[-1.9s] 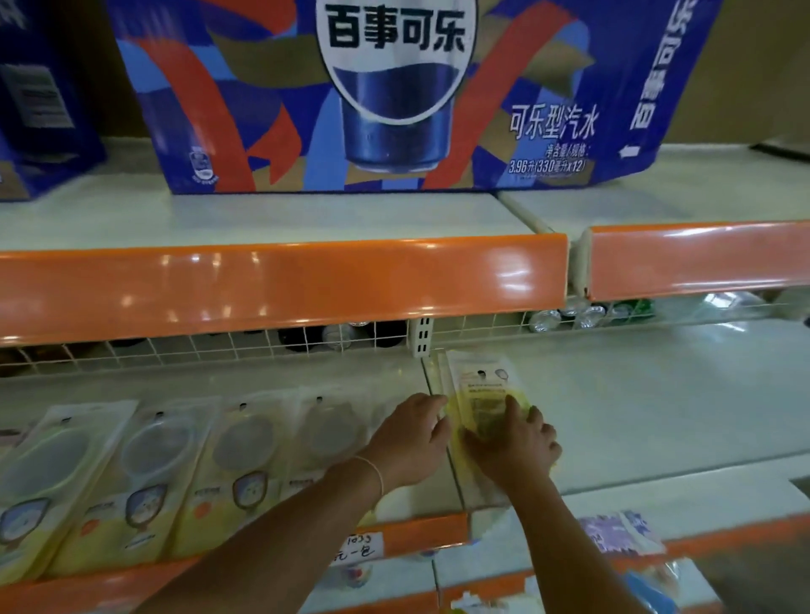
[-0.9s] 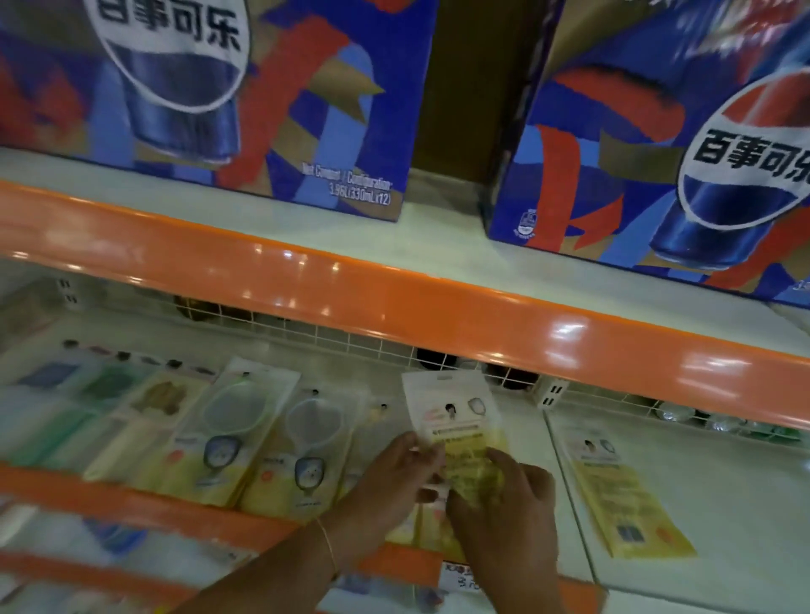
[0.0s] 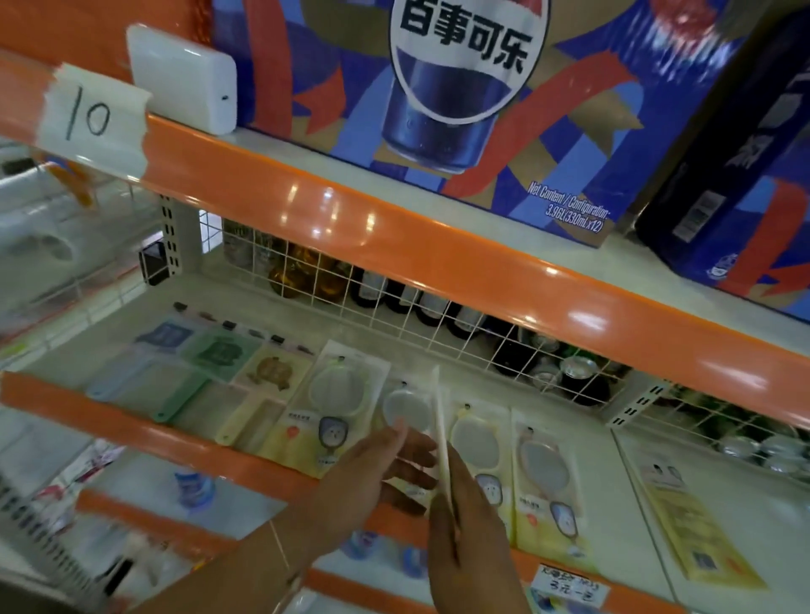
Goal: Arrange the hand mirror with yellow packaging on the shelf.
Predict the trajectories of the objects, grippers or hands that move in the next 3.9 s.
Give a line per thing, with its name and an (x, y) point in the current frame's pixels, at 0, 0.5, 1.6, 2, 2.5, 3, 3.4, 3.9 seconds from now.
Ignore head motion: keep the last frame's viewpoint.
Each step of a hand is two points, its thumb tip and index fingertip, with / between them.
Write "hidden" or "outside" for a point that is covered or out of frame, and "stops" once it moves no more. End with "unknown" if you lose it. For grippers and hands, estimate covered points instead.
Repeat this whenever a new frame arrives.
yellow-rimmed hand mirror in yellow packaging: (443, 475) (429, 511) (484, 475) (482, 467) (483, 466) (479, 462) stops
left hand: (406, 420)/(436, 452) (403, 435)/(410, 467) (442, 467)/(440, 459) (438, 474)/(433, 465) (438, 468)/(427, 467) (439, 466)/(428, 469) (441, 468)/(429, 466) (449, 471)/(434, 462)
right hand: (426, 493)/(431, 432) (445, 521)/(448, 478) (499, 454)/(523, 433) (493, 452)/(519, 439) (471, 476)/(486, 470) (464, 475)/(484, 453) (468, 478)/(483, 461) (502, 485)/(501, 476)

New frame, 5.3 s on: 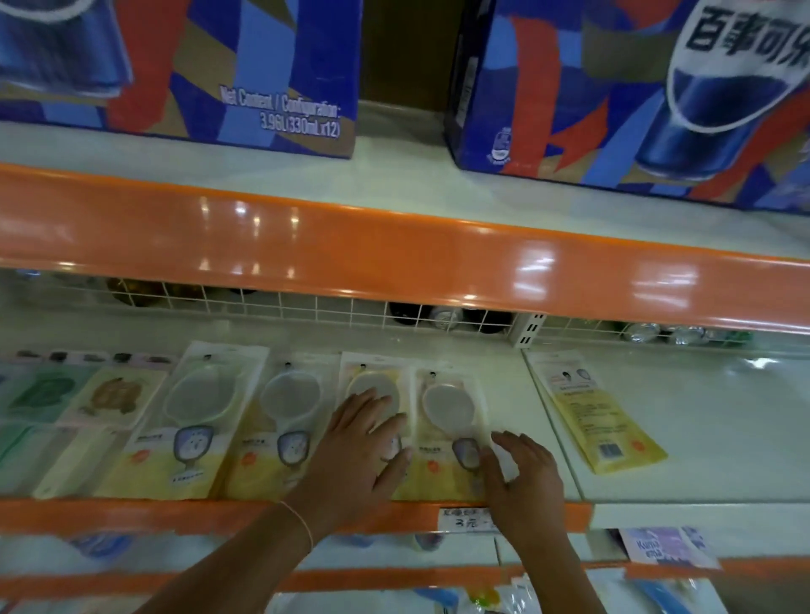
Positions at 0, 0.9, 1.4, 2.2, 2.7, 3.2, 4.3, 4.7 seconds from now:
pink-rimmed hand mirror in yellow packaging: (592, 413) (597, 415) (587, 412) (471, 419) (432, 435) (412, 463) (461, 443) (483, 426)
left hand: (406, 448)/(403, 422) (582, 440)/(563, 407) (585, 421)/(552, 411) (452, 378)/(460, 399) (401, 393)/(432, 428) (388, 412)/(363, 386) (382, 401)/(370, 429) (390, 471)/(379, 427)
right hand: (486, 455)/(489, 444) (590, 435)/(613, 407) (615, 435)/(616, 400) (491, 407)/(496, 383) (417, 427)/(411, 397) (441, 471)/(414, 430) (463, 434)/(477, 406) (487, 420)/(493, 402)

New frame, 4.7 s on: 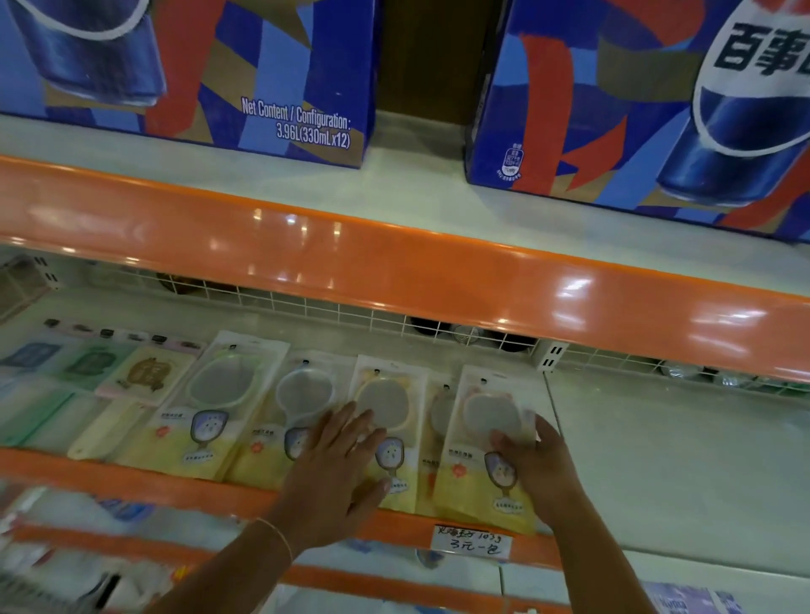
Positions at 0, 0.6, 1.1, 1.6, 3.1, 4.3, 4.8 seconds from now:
pink-rimmed hand mirror in yellow packaging: (489, 446) (458, 447) stops
left hand: (386, 479)/(382, 434) (395, 483)/(384, 431) (394, 482)/(383, 430) (393, 482)/(383, 427) (389, 484)/(389, 433) (373, 440)/(361, 404) (296, 425)/(294, 382)
right hand: (492, 441)/(502, 423) (467, 441)/(483, 422) (451, 443)/(472, 408) (450, 455)/(464, 424) (473, 454)/(479, 442) (431, 437)/(453, 405) (343, 441)/(368, 405)

